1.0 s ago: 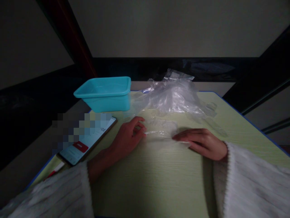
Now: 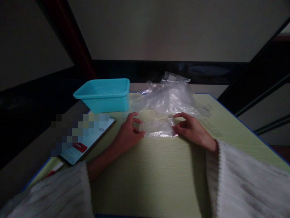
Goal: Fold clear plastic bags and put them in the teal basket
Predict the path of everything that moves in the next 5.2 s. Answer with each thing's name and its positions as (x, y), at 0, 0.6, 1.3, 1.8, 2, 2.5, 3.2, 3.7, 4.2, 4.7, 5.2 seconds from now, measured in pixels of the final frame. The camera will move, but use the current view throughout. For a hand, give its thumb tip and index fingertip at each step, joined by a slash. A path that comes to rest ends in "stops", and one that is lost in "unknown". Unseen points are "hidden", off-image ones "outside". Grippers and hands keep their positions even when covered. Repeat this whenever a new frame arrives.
clear plastic bag: (159, 127) (161, 135) (162, 135) (162, 135) (162, 135) (162, 136) (159, 135) (158, 138) (158, 142) (157, 141) (160, 143)
left hand: (143, 132)/(139, 116) (146, 138)/(144, 123) (146, 137)/(145, 124) (146, 137)/(145, 124) (146, 137)/(145, 124) (145, 137)/(145, 124) (143, 134)/(142, 123) (139, 129)/(140, 119) (141, 130)/(144, 122) (140, 131)/(143, 122) (165, 169)/(169, 140)
right hand: (173, 127)/(173, 119) (177, 131)/(175, 124) (172, 123)/(176, 116) (174, 124)/(177, 116) (176, 127)/(174, 118) (178, 128)/(170, 124) (162, 142)/(165, 126) (164, 147)/(163, 128) (165, 151)/(159, 129) (164, 151)/(161, 129) (163, 155)/(160, 130)

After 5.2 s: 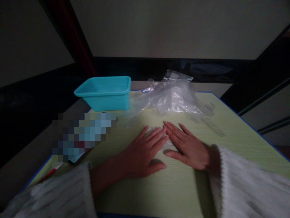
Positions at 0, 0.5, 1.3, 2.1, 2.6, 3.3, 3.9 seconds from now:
left hand: (166, 168)/(171, 139) (165, 174)/(170, 145) (150, 134)/(150, 118) (151, 138)/(155, 120) (153, 144)/(157, 130) (157, 164)/(159, 140) (155, 170)/(163, 145)

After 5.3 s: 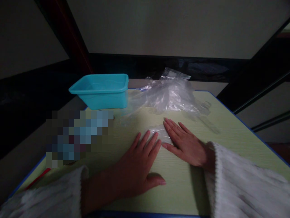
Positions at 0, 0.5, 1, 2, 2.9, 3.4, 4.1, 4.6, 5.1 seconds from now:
clear plastic bag: (159, 136) (159, 134) (160, 136) (161, 132) (153, 134) (153, 131) stops
left hand: (163, 182)/(161, 143) (161, 179)/(167, 149) (163, 170)/(172, 157) (149, 141)/(154, 133) (138, 128)/(143, 117) (157, 161)/(164, 140) (162, 175)/(166, 143) stops
right hand: (162, 145)/(162, 124) (164, 141)/(163, 123) (179, 125)/(171, 117) (181, 130)/(170, 125) (174, 153)/(159, 144) (177, 145)/(165, 144) (170, 149)/(170, 150) (171, 149)/(170, 150) (176, 152)/(170, 152)

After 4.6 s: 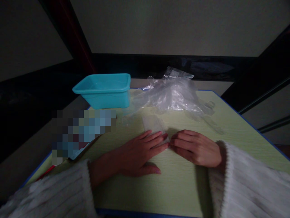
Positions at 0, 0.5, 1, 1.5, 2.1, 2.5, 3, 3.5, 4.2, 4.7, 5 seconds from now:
clear plastic bag: (156, 130) (156, 130) (158, 135) (157, 135) (157, 134) (157, 134) (158, 132) (158, 132) (159, 133) (160, 137) (162, 138)
left hand: (163, 176)/(169, 145) (164, 175)/(169, 144) (157, 150)/(159, 131) (154, 143)/(154, 125) (155, 146)/(156, 126) (153, 137)/(154, 123) (157, 150)/(156, 154) (158, 153)/(155, 152) (155, 147)/(154, 153) (156, 152)/(158, 150) (153, 149)/(158, 149)
right hand: (173, 149)/(172, 151) (178, 152)/(173, 153) (179, 155)/(170, 153) (178, 155)/(170, 152) (179, 156)/(171, 154) (177, 152)/(171, 152) (176, 151)/(177, 154) (176, 146)/(175, 150) (172, 152)/(166, 144) (172, 150)/(168, 149) (175, 150)/(169, 151)

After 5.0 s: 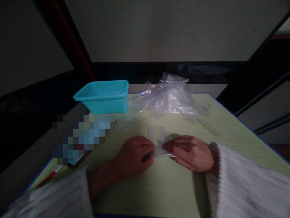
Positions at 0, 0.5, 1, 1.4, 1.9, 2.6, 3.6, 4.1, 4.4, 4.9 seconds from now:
left hand: (151, 152)/(156, 152) (151, 144)/(150, 151) (150, 140)/(150, 146) (151, 139)/(150, 132) (151, 142)/(148, 125) (148, 136)/(147, 123) (162, 162)/(167, 138) (163, 170)/(164, 140) (164, 172)/(164, 138) (163, 172)/(161, 138)
right hand: (171, 153)/(166, 154) (168, 139)/(172, 145) (162, 135)/(167, 137) (163, 133)/(167, 135) (165, 131)/(166, 133) (166, 130)/(166, 122) (171, 129)/(163, 124) (162, 143)/(154, 129) (161, 148)/(155, 127) (162, 152)/(156, 128)

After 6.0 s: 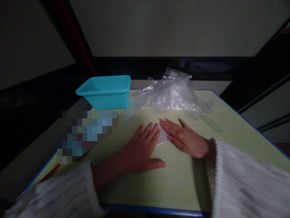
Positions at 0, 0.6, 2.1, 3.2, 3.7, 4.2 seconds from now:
left hand: (164, 165)/(160, 132) (163, 164)/(162, 131) (162, 150)/(162, 137) (158, 139)/(162, 137) (160, 137)/(160, 142) (160, 136)/(162, 137)
right hand: (169, 137)/(158, 125) (173, 142)/(165, 133) (170, 136)/(165, 136) (172, 135)/(166, 136) (171, 128)/(172, 130) (167, 134)/(162, 124)

